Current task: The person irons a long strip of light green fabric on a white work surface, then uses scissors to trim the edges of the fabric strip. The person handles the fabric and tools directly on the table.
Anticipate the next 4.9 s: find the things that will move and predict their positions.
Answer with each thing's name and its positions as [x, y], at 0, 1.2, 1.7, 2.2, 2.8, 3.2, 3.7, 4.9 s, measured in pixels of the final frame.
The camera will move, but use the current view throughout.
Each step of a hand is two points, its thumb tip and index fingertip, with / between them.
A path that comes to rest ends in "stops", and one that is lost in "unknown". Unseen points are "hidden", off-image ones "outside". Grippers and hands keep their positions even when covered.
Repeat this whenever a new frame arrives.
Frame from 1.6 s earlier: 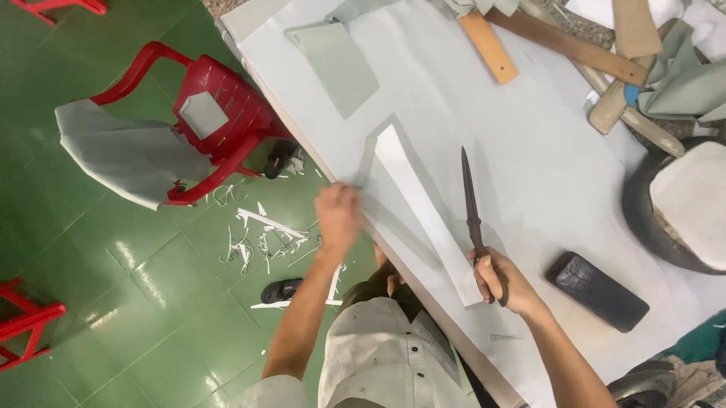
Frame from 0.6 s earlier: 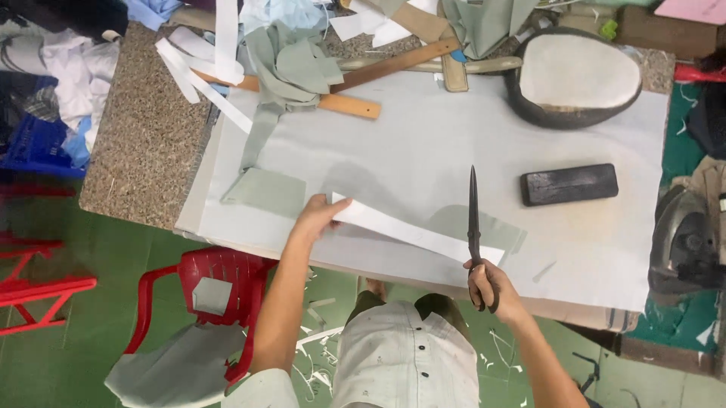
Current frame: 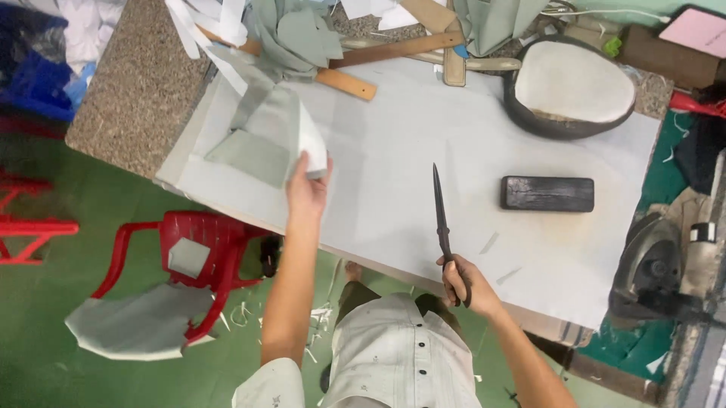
large dark tailor scissors: [444, 235] [470, 289] [468, 288] [510, 286] [481, 303] [474, 300] [484, 302] [496, 298]
long green fabric strip with white interfacing: [306, 130] [372, 207] [372, 208] [384, 201] stops
left hand: [305, 151]/[307, 152] [422, 269]/[420, 263] [422, 269]/[421, 264] [453, 261]/[458, 262] [432, 274]/[436, 276] [432, 275]/[435, 275] [424, 268]/[421, 262] [423, 258]/[422, 259]
right hand: [448, 260]/[436, 268] [497, 311]/[473, 298] [487, 312]/[476, 313] [533, 321]/[534, 329] [508, 331]/[500, 340] [497, 328]/[488, 323] [509, 330]/[503, 333] [535, 319]/[518, 335]

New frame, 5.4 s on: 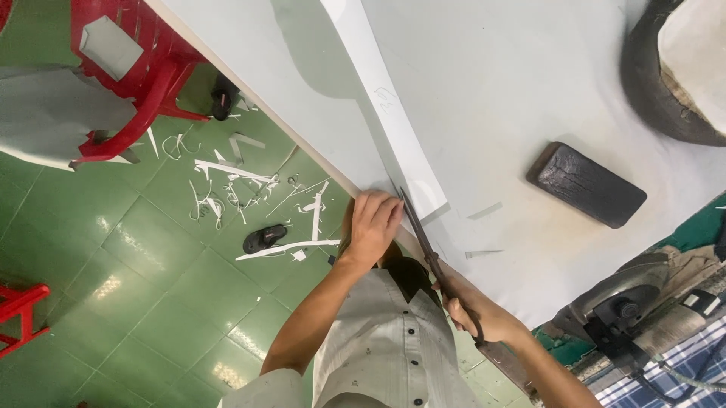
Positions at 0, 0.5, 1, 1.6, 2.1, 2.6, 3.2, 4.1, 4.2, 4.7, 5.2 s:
large dark tailor scissors: [432, 258] [421, 233] [408, 197] [396, 162] [377, 122] [365, 98] [341, 65] [514, 132] [535, 151] [550, 208] [452, 183]
long green fabric strip with white interfacing: [387, 104] [387, 104] [387, 104] [387, 104] [387, 104] [387, 104] [387, 104] [387, 104] [383, 102] [460, 73] outside
left hand: [401, 202]/[398, 201] [401, 201]/[397, 203] [398, 200]/[396, 202] [393, 196]/[392, 199] [381, 176]/[380, 187] [396, 201]/[393, 200] [392, 201]/[387, 205] [374, 134]/[385, 107] [404, 155]/[432, 121] [500, 105]/[484, 96] outside
right hand: [451, 301]/[422, 282] [429, 271]/[424, 275] [418, 233]/[418, 249] [407, 189]/[412, 213] [392, 141]/[400, 180] [374, 119]/[390, 157] [347, 83]/[353, 120] [528, 163]/[478, 173] [549, 188]/[492, 187] [545, 241]/[496, 217] [410, 195]/[414, 198]

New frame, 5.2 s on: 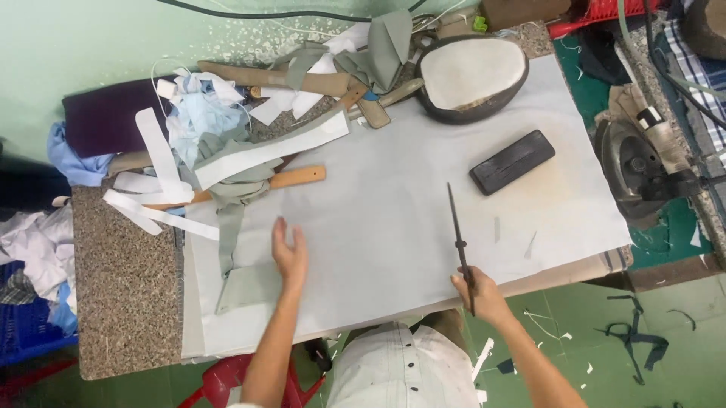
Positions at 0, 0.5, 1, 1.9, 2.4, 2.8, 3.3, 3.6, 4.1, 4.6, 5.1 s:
large dark tailor scissors: [461, 246] [401, 155] stops
rectangular light green fabric piece: [250, 288] [250, 288] [252, 288] [395, 245] stops
curved light green fabric offcut: [285, 311] [285, 311] [340, 297] [433, 274] [420, 281] [286, 301] [321, 273] [317, 247] [284, 215] [285, 226] [285, 226]
small folded green fabric scrap: [304, 61] [304, 61] [304, 61] [304, 61] [304, 61] [304, 61] [304, 61] [304, 61] [304, 61] [305, 62] [302, 96]
left hand: [296, 228]/[279, 220] [358, 278]/[338, 269] [294, 283]/[278, 291] [381, 272]/[367, 256] [383, 298]/[371, 294] [249, 297]/[250, 301] [371, 263]/[368, 267] [305, 260]/[306, 263] [299, 211]/[286, 195] stops
right hand: [453, 277]/[459, 273] [414, 191]/[412, 174] [523, 231]/[540, 210] [468, 265]/[474, 250] [437, 249]/[440, 234] [432, 266]/[432, 243] [440, 274]/[437, 247] [419, 264]/[417, 241] [329, 180]/[329, 160] [295, 93]/[305, 81] [304, 144]/[300, 124]

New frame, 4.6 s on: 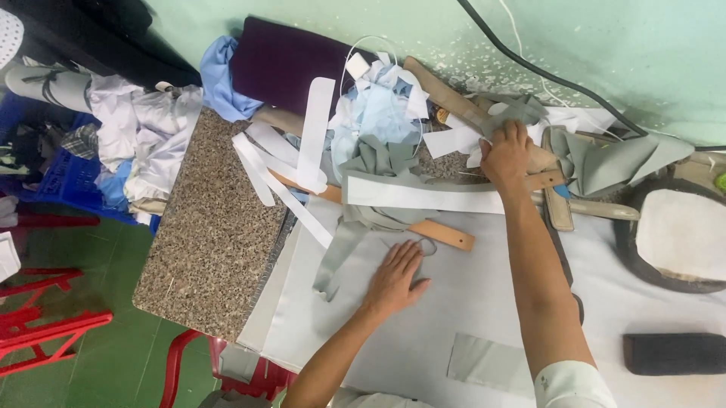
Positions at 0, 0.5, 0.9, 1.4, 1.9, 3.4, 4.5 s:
rectangular light green fabric piece: [493, 365] [493, 365] [493, 365] [493, 365] [473, 361] [497, 389] [497, 389]
small folded green fabric scrap: [513, 114] [503, 163] [486, 326] [485, 327] [479, 314] stops
left hand: [430, 280]/[423, 253] [432, 279]/[425, 254] [429, 279]/[426, 257] [467, 366]/[444, 347] [434, 357]/[428, 356] outside/[502, 393] [453, 398]/[444, 371]
right hand: [481, 139]/[497, 131] [476, 215]/[485, 193] [510, 383]/[514, 370] [566, 407]/[573, 397] [497, 358]/[498, 350] outside outside

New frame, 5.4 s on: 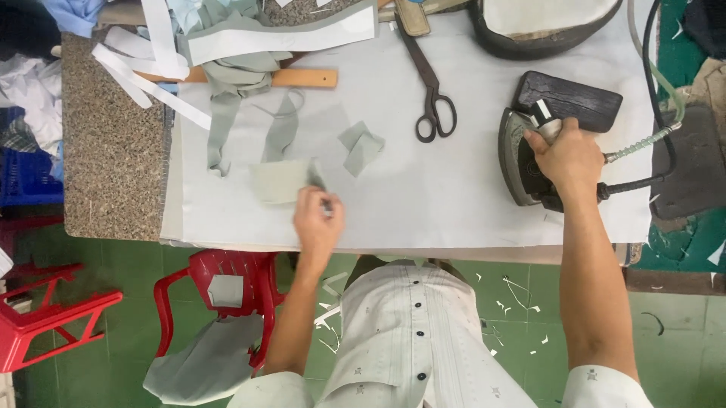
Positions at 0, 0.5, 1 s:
rectangular light green fabric piece: [288, 181] [382, 203] [382, 202]
left hand: [330, 198]/[329, 202] [395, 229]/[385, 211] [372, 233]/[356, 204]
right hand: [529, 129]/[562, 138] [528, 129]/[564, 140] [438, 226]/[443, 194]

